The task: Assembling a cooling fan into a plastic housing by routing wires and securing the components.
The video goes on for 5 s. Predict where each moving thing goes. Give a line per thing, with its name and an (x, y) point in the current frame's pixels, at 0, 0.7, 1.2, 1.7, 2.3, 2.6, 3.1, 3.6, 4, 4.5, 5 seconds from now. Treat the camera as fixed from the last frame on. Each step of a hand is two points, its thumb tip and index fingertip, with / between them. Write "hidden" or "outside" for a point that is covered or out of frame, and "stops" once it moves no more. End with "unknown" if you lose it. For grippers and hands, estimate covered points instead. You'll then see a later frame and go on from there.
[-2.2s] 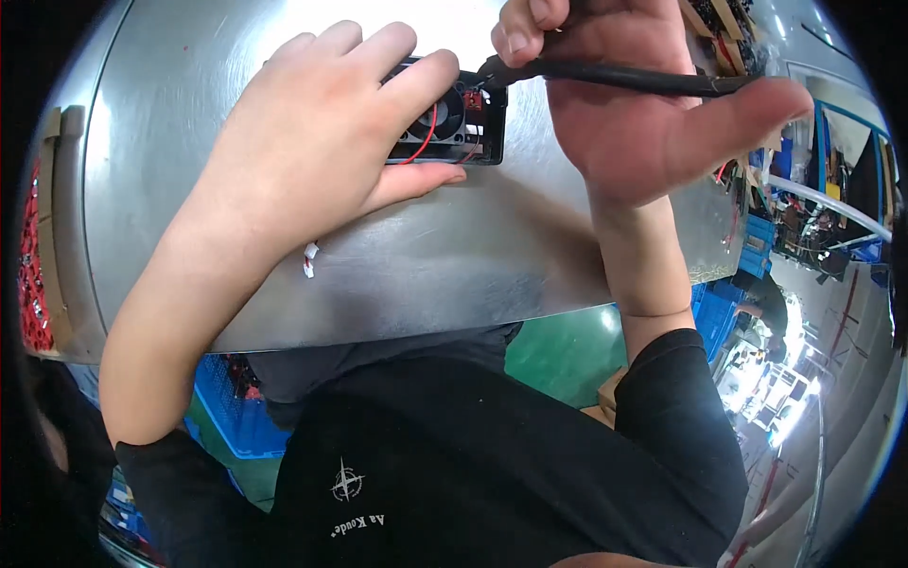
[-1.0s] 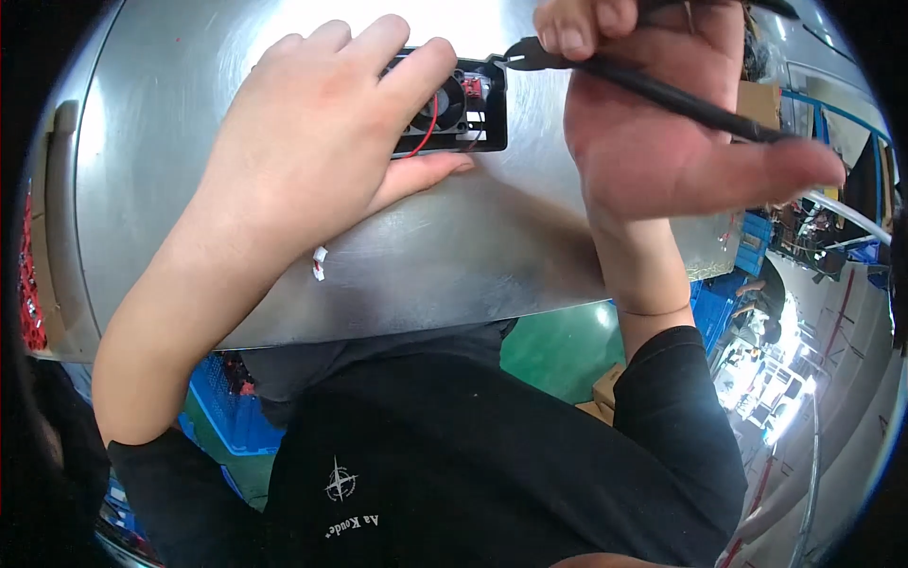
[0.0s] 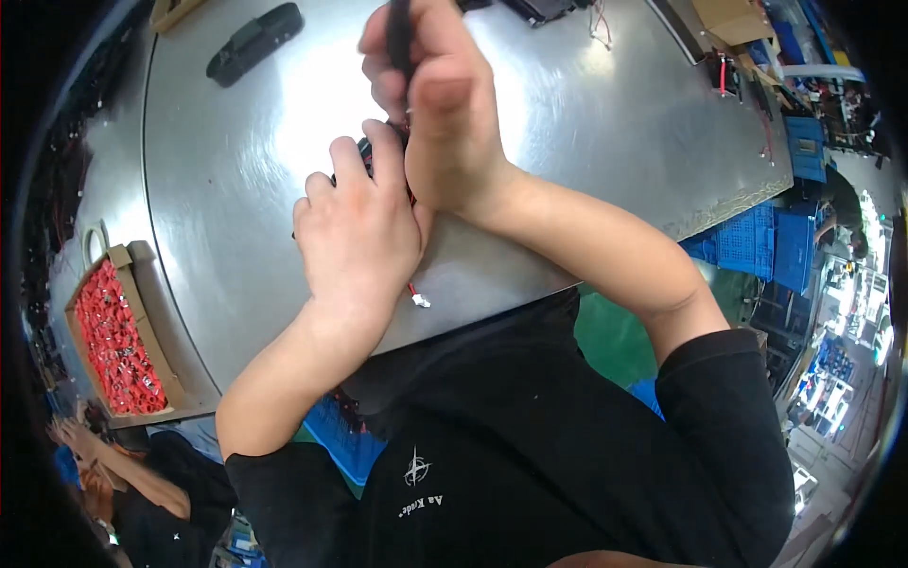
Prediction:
black plastic fan housing: (369, 153) (404, 166) (401, 171) (391, 130) (385, 86) (381, 95) (403, 154) (459, 150) (427, 140) (414, 155) (412, 158)
black-handled cutting pliers: (400, 43) (496, 104) (489, 124) (510, 84) (435, 119) (400, 191) (465, 132) (528, 58) (491, 85) (467, 129) (413, 163)
left hand: (404, 196)/(371, 134) (419, 196)/(389, 118) (418, 203)/(392, 125) (325, 165)/(390, 88) (367, 142)/(349, 160) (367, 130)/(334, 114) (429, 195)/(455, 160) (428, 193)/(420, 122) (423, 173)/(377, 121) (436, 177)/(397, 129) (429, 176)/(398, 137)
right hand: (388, 69)/(368, 44) (659, 44)/(434, 5) (670, 64)/(392, 25) (681, 22)/outside (428, 118)/(450, 92) (397, 203)/(410, 161) outside (606, 25)/(557, 15) (666, 33)/outside (713, 74)/(426, 28) (708, 156)/(368, 132)

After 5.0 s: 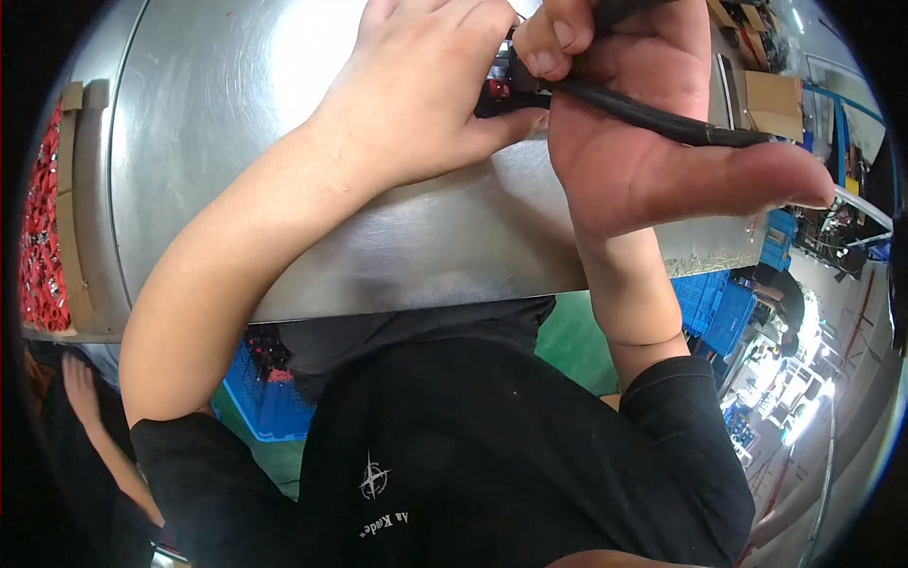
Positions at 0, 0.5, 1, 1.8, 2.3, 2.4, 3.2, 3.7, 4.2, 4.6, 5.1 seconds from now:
black plastic fan housing: (508, 88) (505, 91) (535, 98) (528, 91) (522, 90) (523, 87) (505, 85) (542, 73) (242, 351) (265, 331) hidden
black-handled cutting pliers: (596, 91) (582, 91) (678, 24) (640, 63) (619, 76) (619, 75) (606, 101) (607, 196) (463, 316) (449, 286) (388, 168)
left hand: (516, 116)/(506, 58) (519, 113)/(506, 61) (530, 123)/(511, 60) (518, 126)/(503, 50) (529, 117)/(516, 50) (522, 118)/(504, 53) (515, 115)/(507, 64) (522, 121)/(489, 49) (264, 368)/(212, 366) (268, 347)/(245, 350) unknown
right hand: (828, 239)/(632, 28) (809, 297)/(573, 109) (775, 1)/(618, 19) (846, 91)/outside (838, 248)/(711, 49) (842, 258)/(693, 18) (818, 205)/(619, 7) (616, 340)/(575, 171) (520, 404)/(433, 354) (492, 382)/(425, 326) (379, 291)/(343, 179)

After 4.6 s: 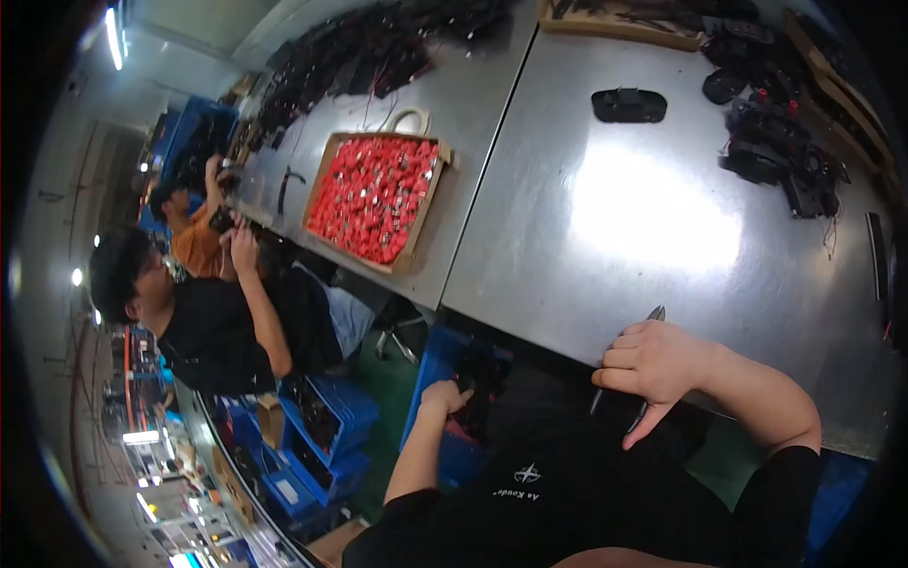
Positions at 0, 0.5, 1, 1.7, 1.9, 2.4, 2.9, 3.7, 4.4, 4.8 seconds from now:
black-handled cutting pliers: (631, 372) (621, 284) (630, 281) (648, 286) stops
black plastic fan housing: hidden hidden (423, 17) (634, 271) (629, 283) (709, 242) (758, 237) (741, 246) (737, 240) (743, 239)
small red socket connector: hidden hidden hidden hidden hidden (409, 135) (709, 190) (720, 232) (720, 221) (733, 212)
left hand: (475, 385)/(454, 379) (485, 31)/(472, 1) (402, 3)/(408, 2) (504, 264)/(512, 244) (383, 203)/(389, 188) (412, 148)/(406, 128) (710, 200)/(708, 178) (716, 236)/(719, 208) (714, 222)/(715, 190) (726, 227)/(732, 190)
right hand: (627, 441)/(607, 379) (591, 348)/(597, 277) (594, 348)/(598, 286) (642, 282)/(609, 254) (643, 292)/(602, 264) (732, 223)/(700, 209) (776, 228)/(752, 219) (746, 249)/(744, 251) (739, 247)/(742, 245) (748, 242)/(746, 238)

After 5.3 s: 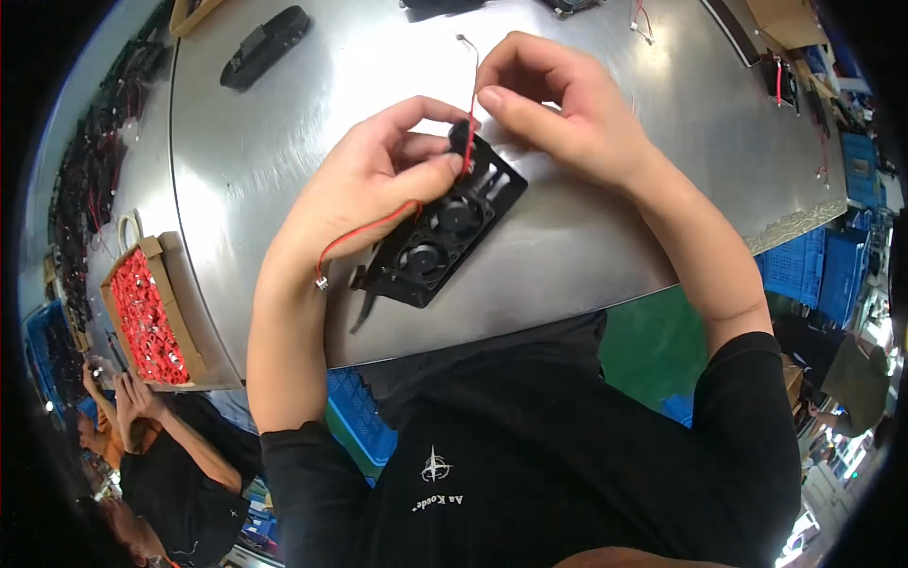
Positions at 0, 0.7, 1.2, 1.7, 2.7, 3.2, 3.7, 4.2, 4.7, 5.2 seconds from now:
black plastic fan housing: (447, 220) (443, 251) (456, 244) (477, 217) (479, 209) (487, 199) (516, 176) (535, 153) hidden hidden
small red socket connector: (467, 166) hidden hidden (496, 183) (496, 174) (511, 177) hidden hidden hidden hidden
left hand: (458, 164)/(468, 130) (483, 193)/(488, 172) (486, 179)/(489, 156) (464, 256)/(499, 120) (480, 237)/(472, 160) (459, 226)/(494, 148) (513, 213)/(518, 176) (542, 176)/(532, 137) (476, 231)/(457, 93) (450, 173)/(447, 85)
right hand: (492, 107)/(490, 89) (521, 243)/(476, 171) (520, 238)/(494, 159) (518, 239)/(494, 158) (537, 277)/(531, 267) (516, 188)/(498, 149) (548, 174)/(530, 141) (367, 48)/(338, 55) (134, 318)/(132, 317) (124, 295)/(116, 293)

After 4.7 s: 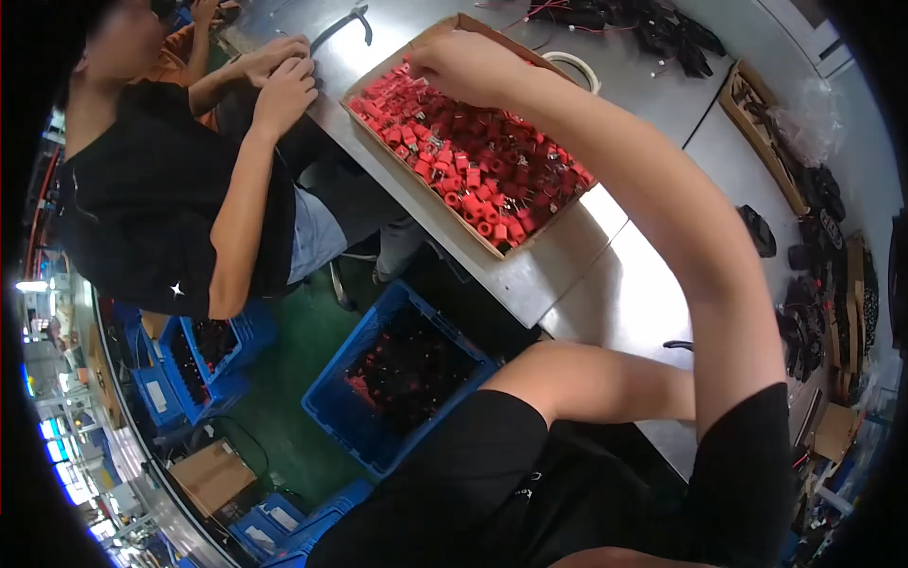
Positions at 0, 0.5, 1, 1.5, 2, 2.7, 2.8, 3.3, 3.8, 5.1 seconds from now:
black-handled cutting pliers: (681, 345) (681, 345) (681, 345) (681, 345) (681, 345) (681, 345) (681, 345) (681, 345) (681, 345) (659, 407)
black plastic fan housing: hidden hidden hidden (727, 397) (732, 399) (733, 392) (734, 395) (736, 382) (737, 379) (735, 374)
small red socket connector: hidden hidden hidden hidden (738, 398) (742, 396) (743, 398) (750, 382) (750, 379) hidden
left hand: (755, 429)/(775, 377) (756, 400)/(773, 368) (740, 418)/(759, 406) (715, 408)/(740, 401) (724, 389)/(743, 397) (723, 393)/(745, 394) (725, 390)/(748, 390) (730, 370)/(750, 378) (730, 367)/(749, 375) (739, 370)/(750, 374)
right hand: (423, 80)/(415, 74) (481, 70)/(472, 50) (613, 127)/(589, 107) (760, 357)/(762, 345) (756, 369)/(762, 353) (759, 371)/(764, 368) (762, 368)/(766, 366) (747, 394)/(755, 387) (746, 395)/(751, 385) (634, 455)/(641, 454)

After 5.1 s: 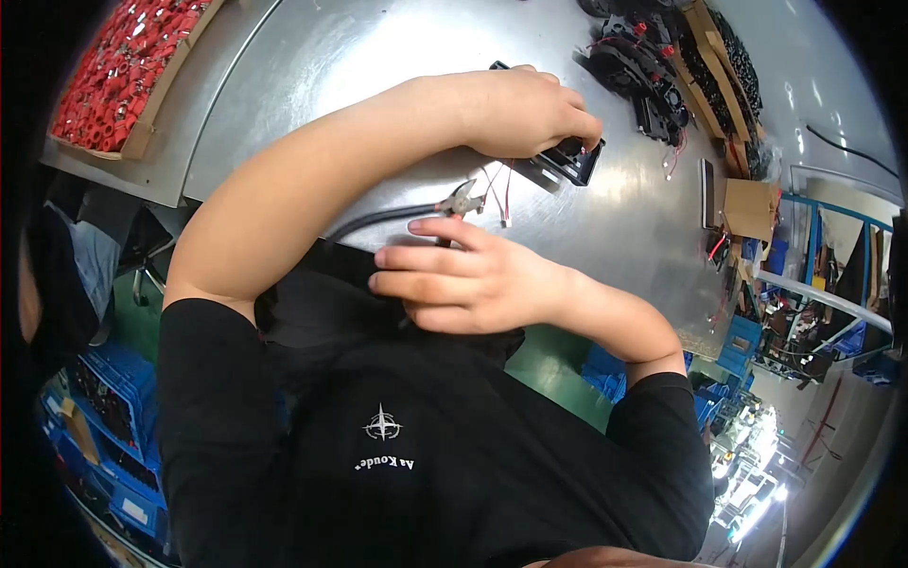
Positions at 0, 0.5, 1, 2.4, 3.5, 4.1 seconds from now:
black-handled cutting pliers: (418, 217) (529, 342) (659, 146) (645, 137) (647, 141) (654, 156)
left hand: (558, 139)/(582, 142) (552, 128)/(582, 121) (551, 128)/(584, 137) (557, 160)/(581, 132) (553, 160)/(584, 125) (562, 167)/(570, 108)
right hand: (429, 301)/(434, 296) (491, 371)/(468, 288) (744, 125)/(723, 115) (707, 92)/(668, 87) (671, 95)/(662, 85) (696, 125)/(653, 104)

